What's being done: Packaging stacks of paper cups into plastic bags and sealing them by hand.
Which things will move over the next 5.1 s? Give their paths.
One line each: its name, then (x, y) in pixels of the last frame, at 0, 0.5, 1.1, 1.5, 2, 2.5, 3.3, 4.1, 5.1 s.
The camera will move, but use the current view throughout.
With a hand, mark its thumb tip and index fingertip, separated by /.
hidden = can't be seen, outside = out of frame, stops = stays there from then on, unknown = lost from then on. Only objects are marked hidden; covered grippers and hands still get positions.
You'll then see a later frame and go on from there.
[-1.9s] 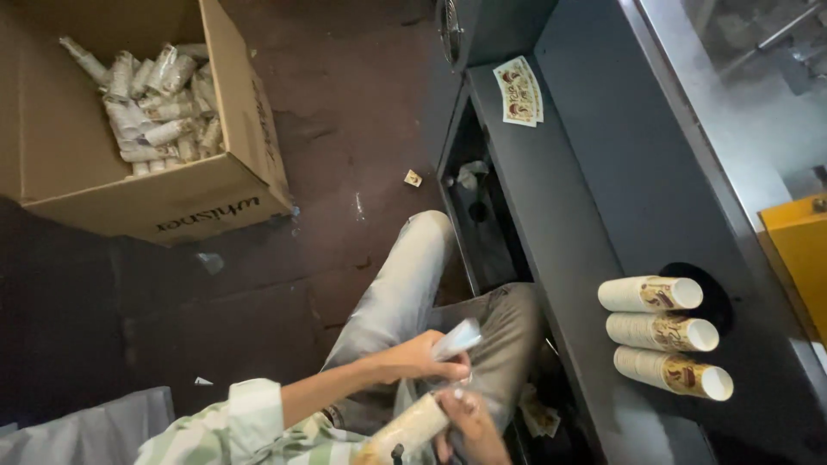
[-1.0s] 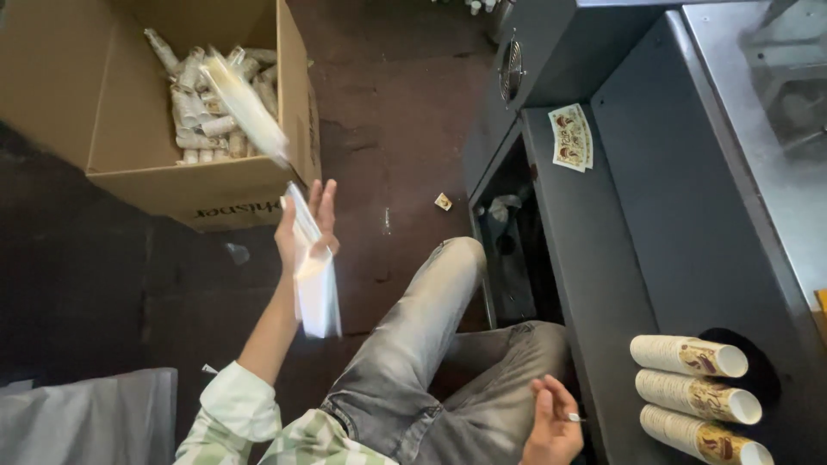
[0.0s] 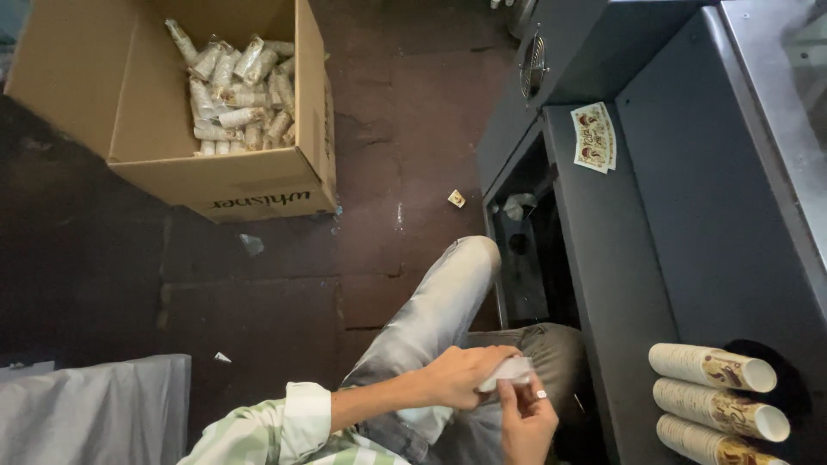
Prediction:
bundle of clear plastic bags: (491, 378) (499, 376) (489, 367) (491, 379) (468, 438) outside (483, 394) (356, 319) (498, 332)
short stack of paper cups: (713, 446) (713, 446) (713, 446) (713, 446) (713, 446) outside (475, 455) hidden hidden
clear plastic bag: hidden (505, 404) (478, 408) (518, 364) outside outside (488, 446) hidden hidden
left hand: (491, 395)/(516, 355) (504, 394)/(506, 386) (514, 388)/(516, 387) (512, 398)/(511, 398) outside outside (502, 416)/(508, 410) (355, 249)/(377, 244) (521, 315)/(533, 321)
right hand: (503, 382)/(517, 364) (535, 388)/(535, 385) (541, 389)/(533, 375) (557, 410)/(540, 416) outside/(491, 460) outside (547, 408)/(517, 411) (555, 415)/(558, 395) unknown

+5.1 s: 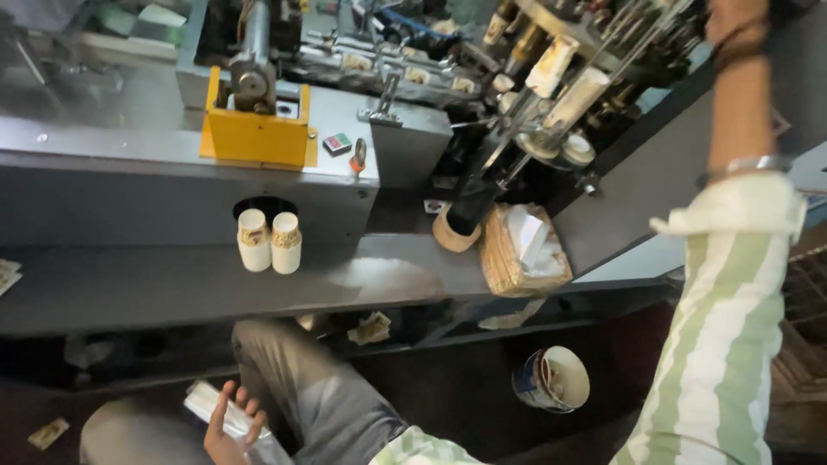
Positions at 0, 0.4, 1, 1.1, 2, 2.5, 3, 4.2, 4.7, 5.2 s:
bundle of clear plastic bags: (238, 424) (240, 413) outside outside (303, 452) (302, 448) (304, 448) (306, 449) (311, 464) outside
long stack of paper cups: hidden outside outside outside (351, 228) (330, 225) (368, 204) (402, 223) (413, 262) hidden
left hand: (219, 399)/(230, 384) (228, 389)/(236, 375) outside outside (286, 405)/(303, 396) (280, 406)/(292, 397) (283, 406)/(293, 398) (284, 405)/(294, 397) (284, 421)/(296, 411) (289, 460)/(262, 445)

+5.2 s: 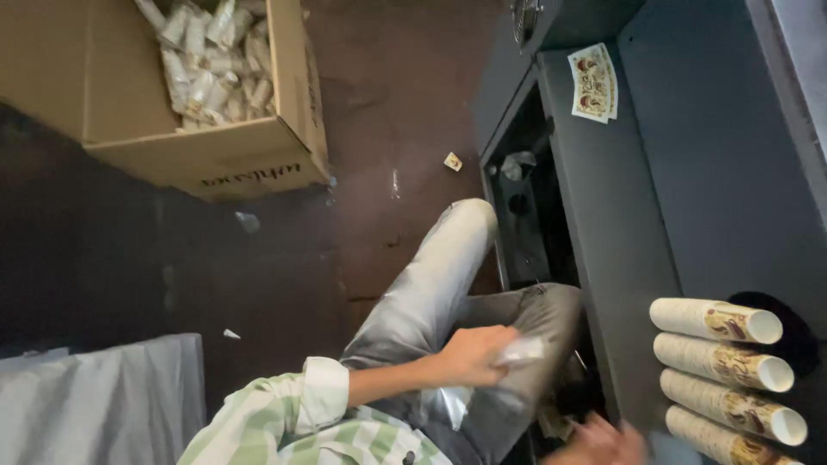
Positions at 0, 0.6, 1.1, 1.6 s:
bundle of clear plastic bags: (491, 364) (510, 350) (507, 340) (502, 335)
left hand: (507, 370)/(520, 343) (524, 368)/(525, 346) (524, 363)/(526, 355) (506, 348)/(511, 348)
right hand: (529, 427)/(537, 420) (544, 365)/(547, 359) (555, 364)/(554, 359) (552, 379)/(542, 374)

